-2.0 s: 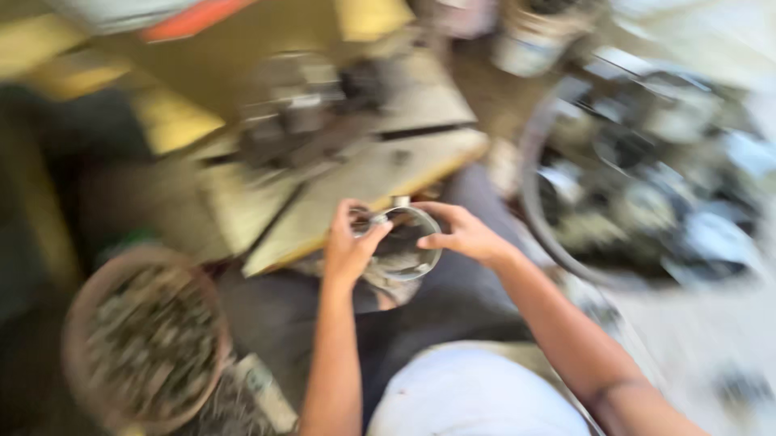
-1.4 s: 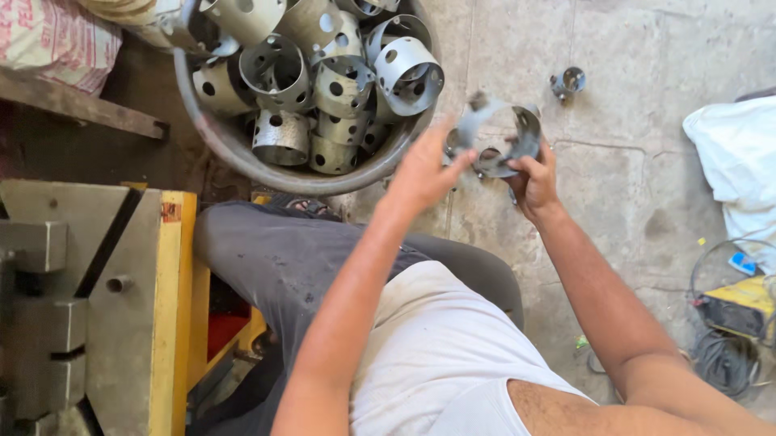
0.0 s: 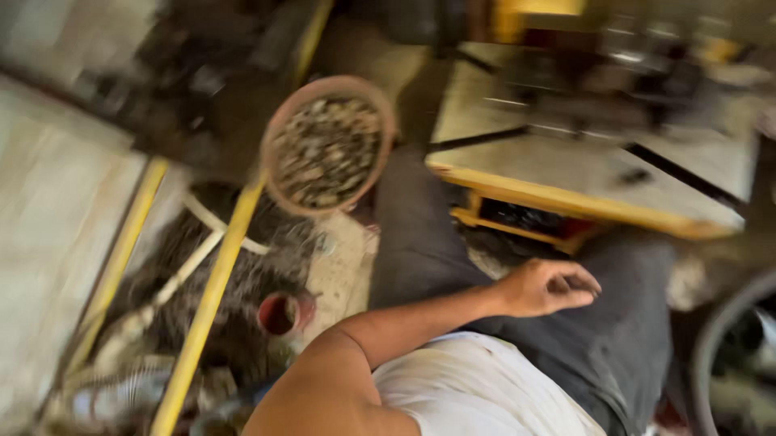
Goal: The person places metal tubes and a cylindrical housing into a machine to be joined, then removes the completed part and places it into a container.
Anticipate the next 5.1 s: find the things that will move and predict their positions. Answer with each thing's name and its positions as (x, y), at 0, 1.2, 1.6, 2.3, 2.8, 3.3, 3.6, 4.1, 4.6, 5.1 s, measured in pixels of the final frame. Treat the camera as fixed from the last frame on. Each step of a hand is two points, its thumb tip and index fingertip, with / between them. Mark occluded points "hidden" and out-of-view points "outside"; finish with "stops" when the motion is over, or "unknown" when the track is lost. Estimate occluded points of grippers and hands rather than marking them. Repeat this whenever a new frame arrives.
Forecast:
perforated cylindrical metal housing: hidden (405, 71) (381, 66) (370, 47) (372, 46) (370, 40) stops
left hand: (586, 298)/(593, 285) (321, 145)/(308, 130) (362, 41)/(344, 39) (279, 43)/(281, 34) (326, 30)/(315, 20) (351, 19)/(336, 38) (351, 14)/(337, 31) (351, 13)/(337, 27) (351, 31)/(325, 11) (363, 45)/(316, 24)

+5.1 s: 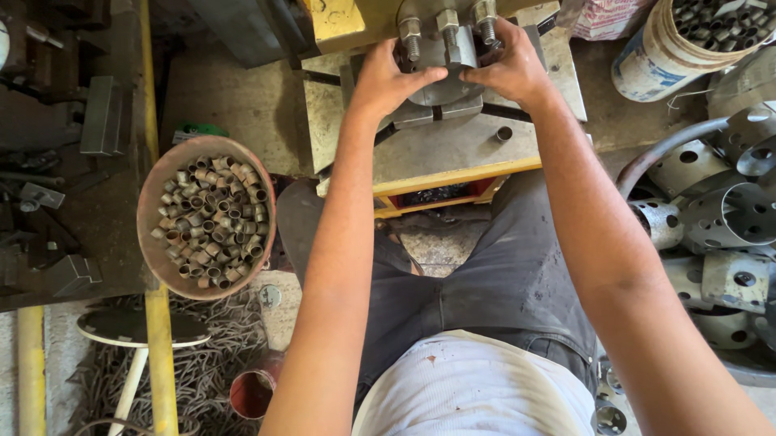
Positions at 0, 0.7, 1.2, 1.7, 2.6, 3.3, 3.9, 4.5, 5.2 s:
perforated cylindrical metal housing: (444, 71) (443, 73) (444, 74) (445, 74) (456, 105) (455, 97) (465, 88) (457, 88) (453, 89)
left hand: (441, 80)/(396, 40) (432, 82)/(395, 36) (433, 81)/(411, 44) (433, 82)/(407, 38) (245, 223)/(220, 208) (332, 160)/(312, 148) (446, 70)/(429, 72) (440, 64)/(424, 74) (444, 64)/(424, 76)
right hand: (464, 75)/(469, 35) (463, 76)/(468, 36) (464, 74)/(473, 37) (465, 75)/(476, 37) (477, 128)/(488, 77) (480, 115)/(502, 64) (479, 101)/(495, 51) (473, 96)/(484, 55) (472, 96)/(481, 60)

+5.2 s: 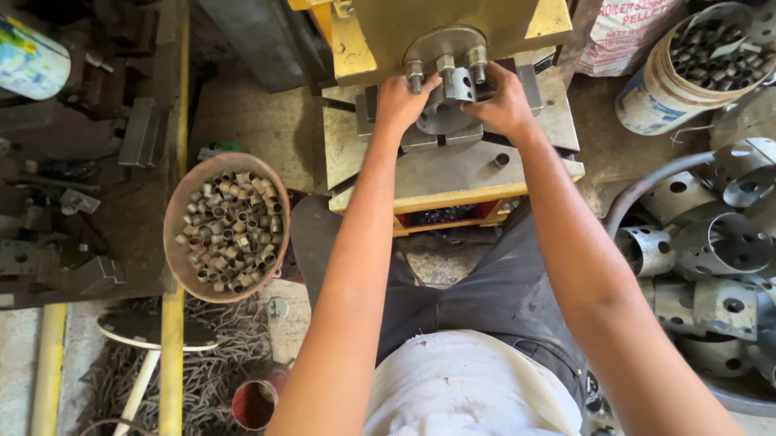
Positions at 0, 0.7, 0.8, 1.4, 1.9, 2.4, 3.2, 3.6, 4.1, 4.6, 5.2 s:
perforated cylindrical metal housing: (447, 101) (452, 98) (451, 99) (448, 98) (447, 103) (468, 104) (367, 178) (385, 169) (454, 96) (458, 85) (444, 92)
left hand: (440, 79)/(423, 89) (448, 78)/(426, 60) (446, 87)/(422, 61) (437, 111)/(411, 70) (437, 113)/(411, 72) (445, 123)/(404, 79) (228, 202)/(222, 191) (234, 218)/(218, 212) (429, 92)/(410, 69) (444, 64)/(429, 71) (435, 71)/(422, 74)
right hand: (463, 107)/(472, 76) (466, 100)/(473, 73) (465, 100)/(473, 73) (464, 102)/(474, 74) (467, 106)/(479, 82) (477, 119)/(502, 76) (377, 195)/(387, 158) (401, 187)/(411, 142) (468, 103)/(487, 69) (464, 91)/(473, 69) (462, 93)/(471, 73)

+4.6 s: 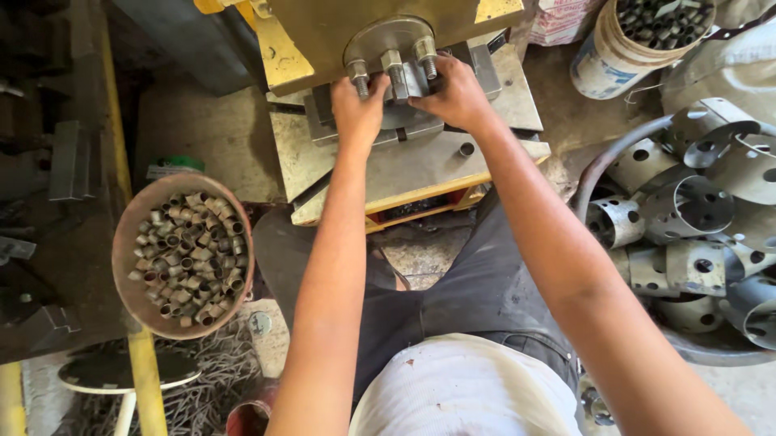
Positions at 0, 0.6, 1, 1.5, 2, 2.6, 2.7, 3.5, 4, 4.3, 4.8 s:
perforated cylindrical metal housing: (404, 94) (391, 103) (397, 100) (394, 101) (395, 102) (396, 100) (397, 100) (424, 100) (395, 168) (386, 179) (395, 125)
left hand: (385, 75)/(372, 83) (377, 82)/(366, 85) (381, 76)/(365, 74) (375, 94)/(356, 73) (383, 114)/(365, 81) (382, 112)/(367, 77) (383, 111)/(363, 72) (399, 117)/(357, 70) (236, 212)/(216, 210) (236, 231)/(215, 223) (229, 189)/(210, 188)
right hand: (411, 100)/(417, 77) (409, 103)/(415, 81) (410, 100)/(412, 75) (411, 99)/(417, 67) (410, 98)/(418, 69) (413, 95)/(422, 67) (414, 93)/(428, 64) (424, 121)/(440, 71) (410, 191)/(418, 149) (401, 199)/(410, 157) (414, 152)/(429, 104)

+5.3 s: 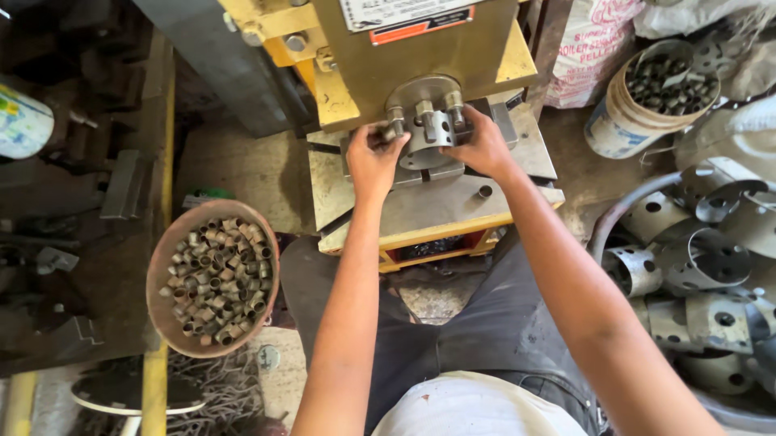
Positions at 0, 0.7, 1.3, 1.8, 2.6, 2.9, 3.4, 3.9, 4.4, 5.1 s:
left hand: (407, 134)/(388, 125) (409, 114)/(399, 120) (415, 116)/(404, 113) (418, 116)/(409, 121) (422, 112)/(410, 112) (419, 114)/(411, 121) (415, 147)/(391, 112) (416, 149)/(387, 110) (416, 148)/(393, 111) (425, 154)/(393, 114)
right hand: (442, 151)/(453, 115) (443, 141)/(452, 100) (445, 136)/(452, 97) (442, 139)/(456, 103) (446, 140)/(454, 110) (446, 140)/(453, 112) (445, 141)/(452, 111) (446, 141)/(453, 111) (447, 141)/(454, 115) (451, 147)/(458, 115)

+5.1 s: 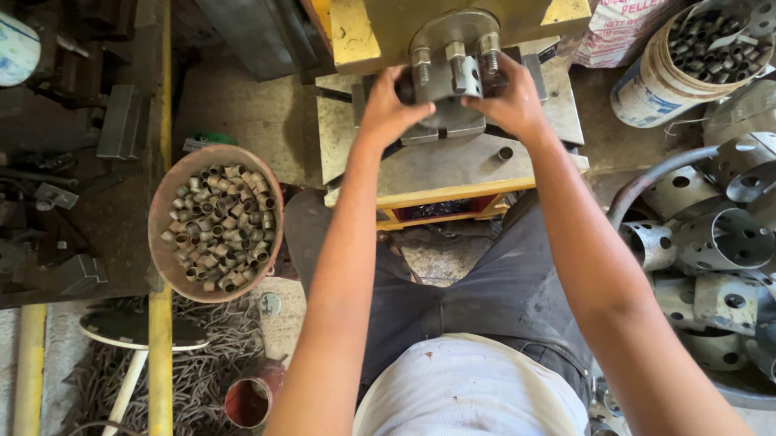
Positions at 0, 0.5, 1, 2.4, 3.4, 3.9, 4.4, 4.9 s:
perforated cylindrical metal housing: (451, 92) (474, 254) (469, 282) outside hidden hidden hidden hidden
perforated cylindrical metal housing: hidden outside outside outside outside (480, 225) (443, 236) (441, 237)
left hand: (434, 112)/(403, 62) (447, 229)/(460, 215) (438, 256)/(448, 241) (588, 291)/(596, 300) (459, 237)/(471, 223) (398, 221)/(392, 196) (264, 239)/(246, 221) (403, 240)/(395, 216)
right hand: (464, 106)/(476, 70) (471, 230)/(470, 223) (474, 254)/(478, 246) outside outside (523, 217)/(479, 213) (470, 223)/(439, 221) (470, 233)/(444, 221)

